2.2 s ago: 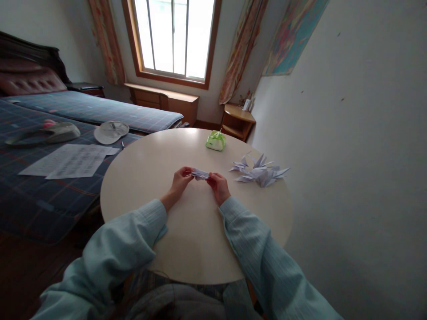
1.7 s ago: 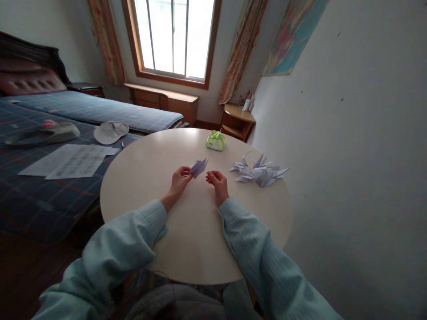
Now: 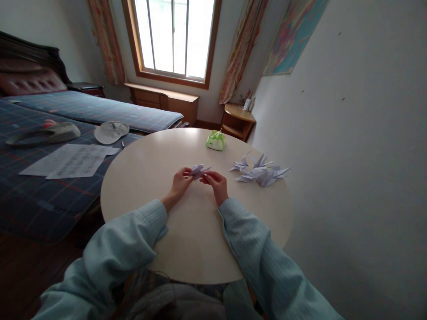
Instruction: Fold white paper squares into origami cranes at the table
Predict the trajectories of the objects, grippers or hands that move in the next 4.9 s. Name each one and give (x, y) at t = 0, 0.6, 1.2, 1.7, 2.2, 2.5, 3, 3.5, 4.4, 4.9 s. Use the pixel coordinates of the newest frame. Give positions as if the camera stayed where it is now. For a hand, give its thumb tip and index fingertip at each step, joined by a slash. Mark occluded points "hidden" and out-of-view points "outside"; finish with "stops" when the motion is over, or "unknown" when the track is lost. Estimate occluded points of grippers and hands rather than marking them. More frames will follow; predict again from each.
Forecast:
right hand: (205, 174)/(203, 173) (201, 178)/(206, 175) (199, 184)/(200, 182) (200, 185)/(196, 181) (200, 184)/(199, 175) (199, 186)/(197, 177) (198, 186)/(196, 182) (201, 183)/(200, 178) (201, 181)/(200, 180) (202, 179)/(201, 176)

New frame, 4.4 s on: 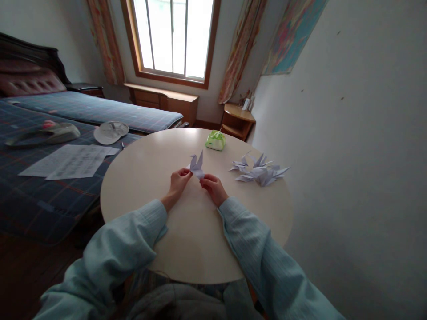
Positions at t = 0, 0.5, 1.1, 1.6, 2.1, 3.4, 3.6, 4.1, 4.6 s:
right hand: (201, 181)/(200, 179) (202, 179)/(201, 176) (202, 179)/(200, 177) (202, 178)/(200, 175) (201, 177)/(199, 177) (198, 181)/(197, 179) (199, 180)/(200, 179) (207, 174)/(209, 172) (211, 173)/(212, 172)

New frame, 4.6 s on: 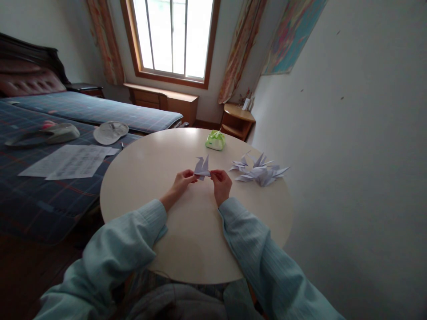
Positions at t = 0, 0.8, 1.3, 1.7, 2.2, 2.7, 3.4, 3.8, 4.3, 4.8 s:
right hand: (211, 173)/(212, 172) (211, 172)/(210, 172) (211, 172)/(211, 172) (216, 169)/(216, 169) (213, 169)/(213, 183) (212, 172)/(212, 180) (213, 173)/(213, 181) (213, 172)/(212, 181) (215, 172)/(212, 179) (203, 175)/(206, 175)

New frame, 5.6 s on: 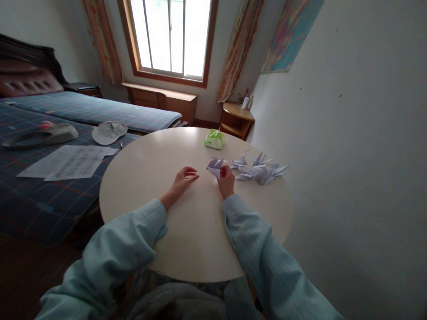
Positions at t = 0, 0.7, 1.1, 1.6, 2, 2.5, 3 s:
white origami crane: (216, 167) (229, 168) (228, 168) (228, 168) (228, 170) (217, 156) (217, 156)
left hand: (199, 176)/(195, 172) (197, 175)/(196, 173) (197, 175)/(196, 173) (197, 174)/(196, 173) (197, 174)/(197, 174) (198, 172)/(198, 175) (196, 170)/(190, 182)
right hand: (217, 172)/(218, 171) (231, 170)/(235, 167) (227, 171)/(236, 166) (238, 173)/(239, 169) (234, 175)/(230, 177) (220, 178)/(216, 175) (221, 172)/(221, 182)

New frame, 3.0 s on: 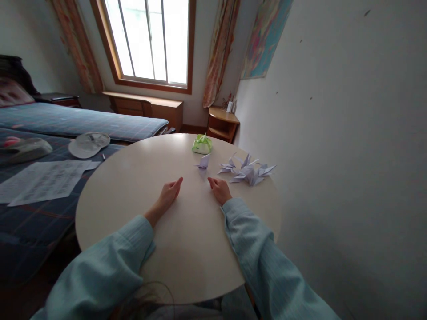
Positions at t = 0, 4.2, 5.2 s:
right hand: (209, 178)/(210, 188) (204, 178)/(206, 173) (199, 181)/(201, 179)

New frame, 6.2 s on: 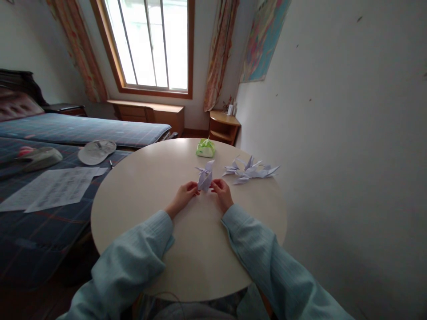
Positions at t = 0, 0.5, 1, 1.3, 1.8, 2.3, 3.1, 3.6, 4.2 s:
partly folded white paper: (205, 181) (207, 182) (206, 181) (204, 182) (203, 194) (207, 197) (204, 195) (206, 193) (199, 193)
right hand: (211, 182)/(212, 183) (207, 187)/(208, 185) (205, 187)/(206, 185) (204, 187)/(205, 185) (210, 179)/(207, 182) (208, 179)/(206, 183) (203, 183)/(202, 186) (205, 181)/(204, 186) (204, 184)/(202, 186)

